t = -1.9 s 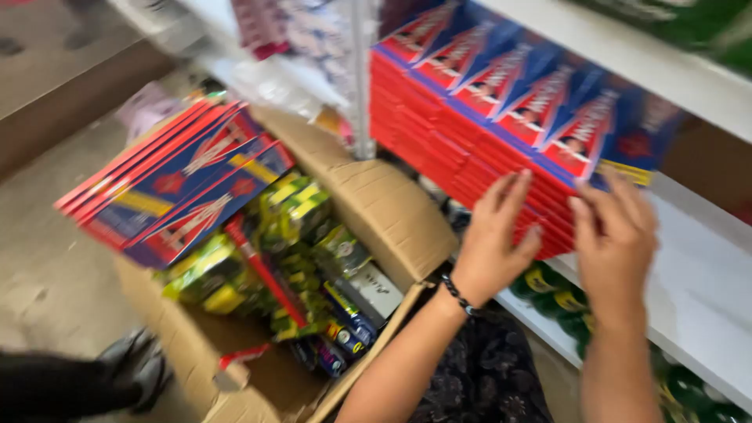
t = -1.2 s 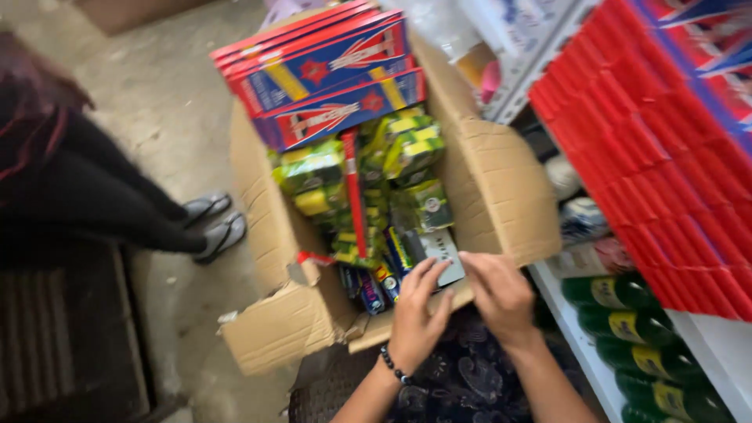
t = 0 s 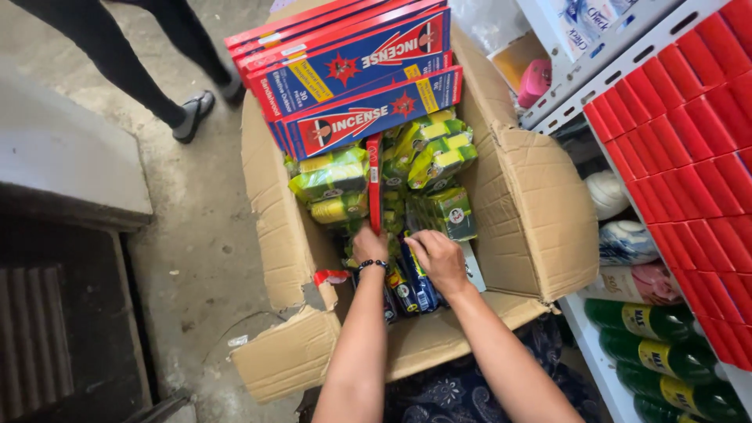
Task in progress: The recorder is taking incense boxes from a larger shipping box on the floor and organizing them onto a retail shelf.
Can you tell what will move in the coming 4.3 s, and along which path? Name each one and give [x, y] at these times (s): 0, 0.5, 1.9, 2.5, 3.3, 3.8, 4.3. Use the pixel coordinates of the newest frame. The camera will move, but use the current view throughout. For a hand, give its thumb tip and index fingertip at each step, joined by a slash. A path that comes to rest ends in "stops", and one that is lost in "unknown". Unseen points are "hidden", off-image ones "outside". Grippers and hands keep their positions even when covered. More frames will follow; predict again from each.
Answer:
blue and red incense box: [375, 188] [395, 224] [468, 260] [476, 258] [578, 312] [740, 422] outside
left hand: [383, 229]/[372, 227] [406, 241]/[393, 233] [474, 345]/[449, 307] [484, 350]/[458, 308] outside/[529, 392] outside outside
right hand: [408, 240]/[415, 239] [422, 255]/[428, 233] [479, 314]/[480, 281] [487, 317]/[489, 284] outside/[595, 395] outside outside

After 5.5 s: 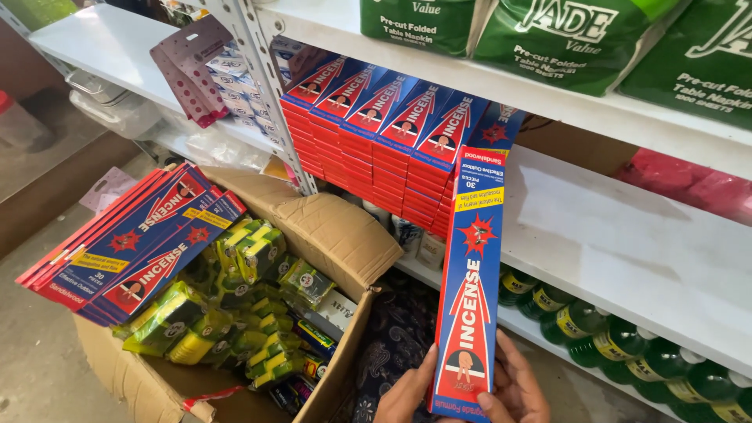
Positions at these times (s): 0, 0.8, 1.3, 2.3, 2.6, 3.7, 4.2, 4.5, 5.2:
blue and red incense box: [471, 280] [468, 281] [468, 277] [467, 252] [469, 244] [471, 201] [474, 188] [477, 177] [485, 153]
left hand: [454, 403]/[431, 344] [444, 400]/[417, 342] [449, 406]/[419, 341] [434, 370]/[409, 322] [434, 358]/[407, 315] [437, 305]/[411, 280] [441, 280]/[419, 257] [441, 258]/[424, 235] [443, 203]/[443, 185]
right hand: [481, 387]/[499, 335] [501, 393]/[492, 343] [497, 384]/[494, 354] [462, 386]/[480, 348] [461, 374]/[478, 337] [462, 316]/[481, 287] [471, 292]/[486, 266] [477, 273]/[492, 249] [492, 226]/[507, 202]

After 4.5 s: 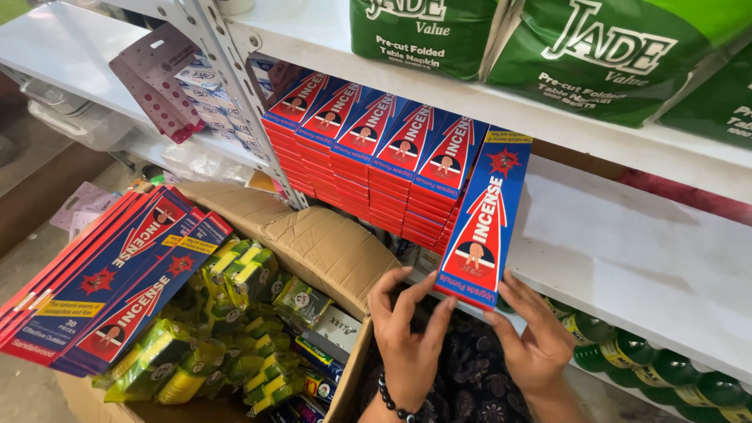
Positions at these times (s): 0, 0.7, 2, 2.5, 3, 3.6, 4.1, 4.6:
blue and red incense box: [486, 211] [495, 186] [492, 165] [492, 165] [489, 165] [490, 166] [487, 165] [475, 163]
left hand: [450, 302]/[430, 277] [450, 242]/[449, 222] [451, 207]/[455, 191] [450, 208]/[455, 193] [448, 209]/[452, 191] [446, 210]/[451, 190] [446, 210]/[451, 191] [428, 247]/[421, 216]
right hand: [488, 311]/[504, 285] [502, 258]/[518, 233] [501, 218]/[507, 200] [500, 220]/[508, 203] [496, 220]/[504, 203] [496, 219]/[503, 204] [497, 219]/[503, 205] [483, 228]/[492, 208]

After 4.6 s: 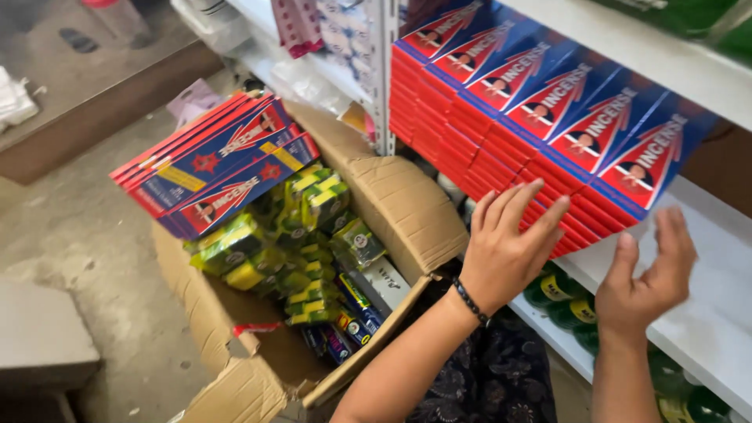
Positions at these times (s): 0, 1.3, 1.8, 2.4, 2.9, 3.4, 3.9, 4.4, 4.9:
blue and red incense box: [249, 188] [249, 188] [249, 188] [249, 188] [249, 188] [245, 167] [267, 180] [319, 221] [338, 246]
left hand: [558, 232]/[568, 196] [347, 341]/[332, 318] unknown
right hand: [625, 233]/[650, 214] [329, 289]/[345, 292] [326, 289]/[333, 287] [327, 282]/[331, 279] [244, 210]/[237, 204] [220, 221]/[198, 185] [250, 244]/[242, 210] [322, 286]/[325, 255] [349, 324]/[348, 297]

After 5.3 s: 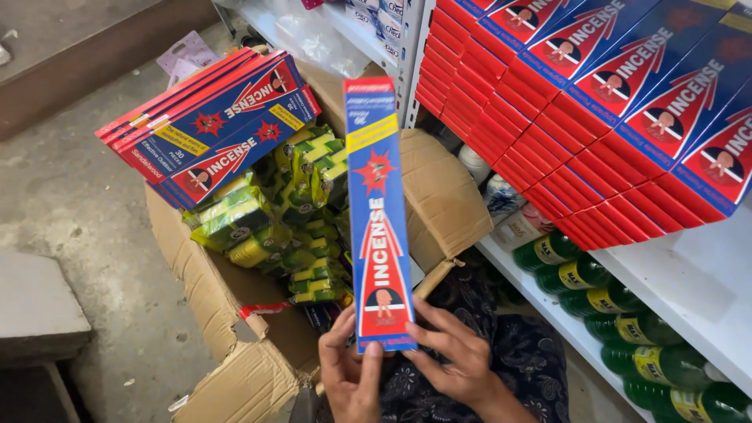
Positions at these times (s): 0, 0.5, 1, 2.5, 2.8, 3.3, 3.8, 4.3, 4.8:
blue and red incense box: [378, 214] [486, 185] [519, 197] [505, 77] [503, 52] [500, 14] outside outside outside
left hand: [375, 342]/[353, 320] [437, 355]/[418, 326] [476, 348]/[451, 300] [444, 189]/[425, 156] [438, 153]/[418, 110] [456, 98]/[422, 48] [462, 59]/[428, 6] [470, 40]/outside [471, 38]/outside
right hand: [406, 351]/[412, 326] [472, 379]/[486, 359] [509, 364]/[526, 339] [481, 211]/[501, 180] [474, 165]/[495, 132] [475, 99]/[493, 63] [475, 55]/[486, 39] [483, 27]/[490, 21] [483, 23]/[490, 16]

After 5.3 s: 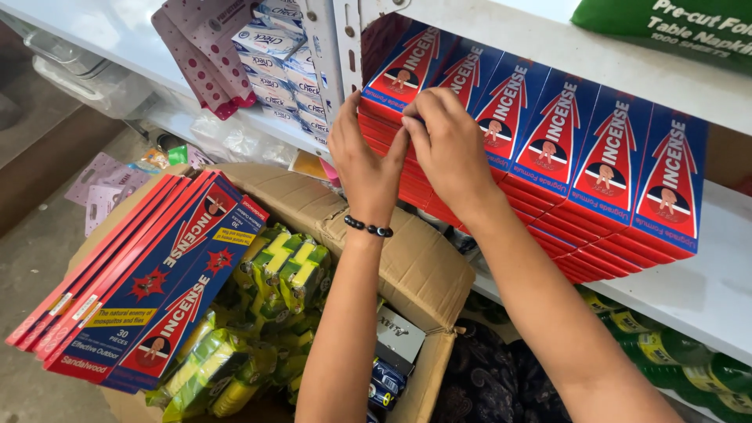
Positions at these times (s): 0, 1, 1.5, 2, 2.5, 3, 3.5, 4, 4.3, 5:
blue and red incense box: [407, 68] [411, 59] [397, 54] stops
blue and red incense box: [154, 277] [154, 277] [154, 277] [154, 277] [154, 277] [142, 257] [130, 238] [196, 259] [257, 268] [327, 298]
blue and red incense box: [193, 294] [193, 294] [193, 294] [193, 294] [193, 294] [193, 294] [193, 294] [198, 285] [221, 280] [221, 280]
left hand: [402, 128]/[354, 91] [400, 134]/[352, 90] [355, 286]/[320, 258] [340, 377]/[319, 352] [164, 356]/[146, 354] [101, 314]/[73, 302] [97, 317]/[70, 306] [174, 357]/[154, 342] [267, 361]/[243, 350] [360, 387]/[337, 366]
right hand: [407, 118]/[416, 112] [407, 111]/[410, 104] [377, 275]/[360, 262] [342, 367]/[342, 361] [330, 361]/[325, 355] [164, 309]/[140, 300] [130, 302]/[81, 287] [193, 315]/[168, 312] [275, 328]/[249, 317] [383, 379]/[372, 351]

